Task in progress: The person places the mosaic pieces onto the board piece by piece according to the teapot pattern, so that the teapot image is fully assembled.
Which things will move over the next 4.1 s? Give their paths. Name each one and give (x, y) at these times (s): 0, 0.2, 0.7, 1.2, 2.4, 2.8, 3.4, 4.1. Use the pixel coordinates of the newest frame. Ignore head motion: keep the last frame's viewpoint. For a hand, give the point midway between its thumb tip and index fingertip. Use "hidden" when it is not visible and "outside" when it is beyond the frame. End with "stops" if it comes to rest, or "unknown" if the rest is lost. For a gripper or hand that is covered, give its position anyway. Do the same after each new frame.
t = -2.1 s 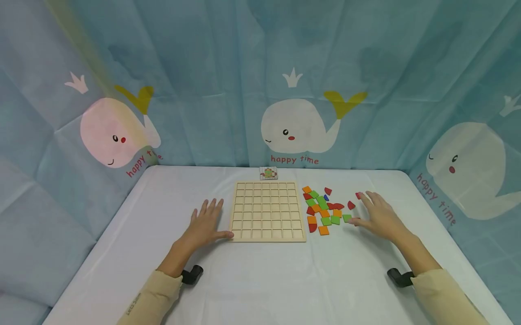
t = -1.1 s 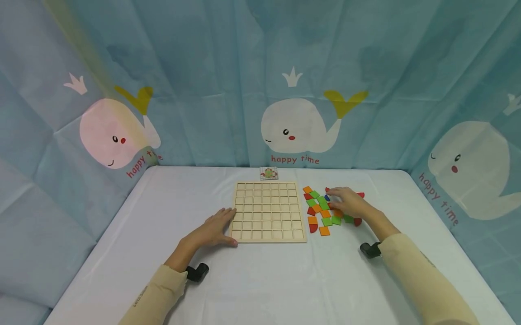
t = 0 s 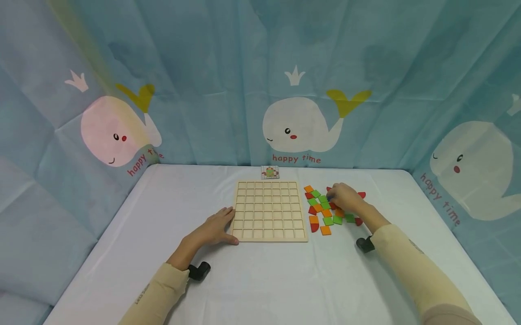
blue semicircle mosaic piece: (329, 199) (329, 198) (318, 188) (293, 184) (265, 186) stops
right hand: (325, 201) (326, 202) (314, 190) (288, 184) (262, 186) (267, 182) (295, 179) (330, 186)

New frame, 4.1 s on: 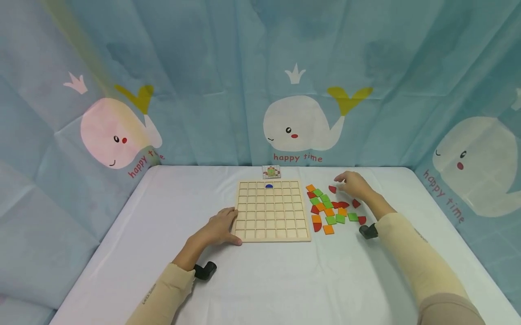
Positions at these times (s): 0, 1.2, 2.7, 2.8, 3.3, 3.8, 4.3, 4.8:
red quarter-circle mosaic piece: (332, 189) (333, 188) (313, 183) (310, 183) (293, 182) (279, 182) (267, 186) (261, 190)
right hand: (333, 185) (330, 192) (307, 185) (304, 184) (287, 184) (272, 184) (261, 188) (255, 192)

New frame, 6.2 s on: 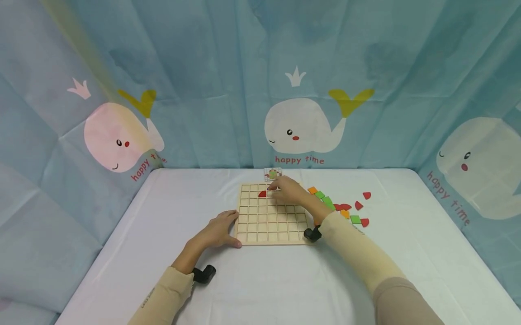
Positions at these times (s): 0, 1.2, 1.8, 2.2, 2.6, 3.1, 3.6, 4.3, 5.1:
orange square mosaic piece: (312, 190) (310, 190) (314, 189) (316, 188) (316, 187) (316, 187) (311, 186) (303, 184) (285, 186)
right hand: (265, 194) (301, 189) (307, 190) (309, 192) (309, 191) (309, 191) (305, 188) (295, 185) (277, 188)

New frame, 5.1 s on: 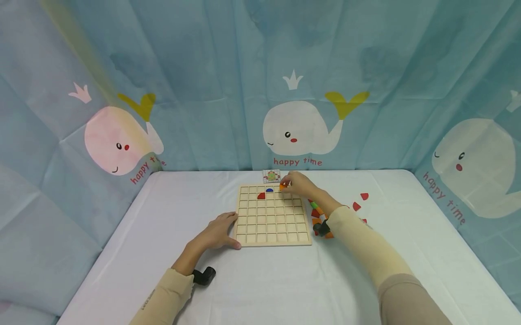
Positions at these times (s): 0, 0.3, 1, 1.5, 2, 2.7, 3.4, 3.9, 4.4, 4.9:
orange square mosaic piece: (283, 187) (277, 189) (269, 195) stops
right hand: (275, 189) (269, 191) (261, 197) (263, 196) (269, 195) (302, 187) (339, 189) (358, 197) stops

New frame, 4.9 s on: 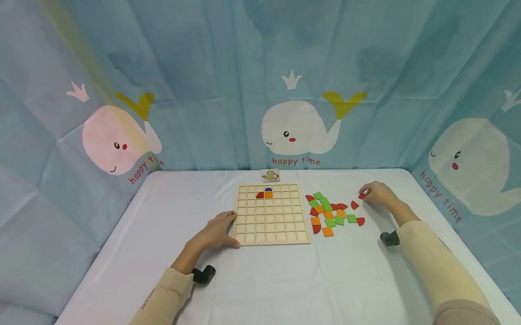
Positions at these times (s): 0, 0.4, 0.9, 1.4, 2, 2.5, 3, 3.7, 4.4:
red quarter-circle mosaic piece: (362, 195) (362, 197) (358, 197) (357, 196) (356, 195) (356, 194) (354, 192) (332, 185) (299, 183)
right hand: (359, 199) (364, 197) (358, 199) (354, 200) (354, 199) (353, 199) (349, 195) (325, 188) (293, 186)

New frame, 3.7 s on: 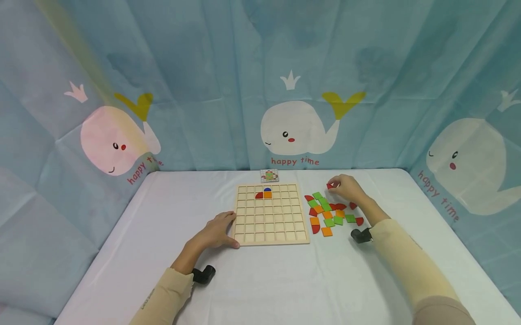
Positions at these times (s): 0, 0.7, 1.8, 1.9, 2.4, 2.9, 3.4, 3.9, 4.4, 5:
red quarter-circle mosaic piece: (331, 185) (298, 183) (276, 193) stops
right hand: (324, 189) (292, 186) (269, 195) (270, 195) (272, 191) (296, 188) (310, 192) (311, 196) stops

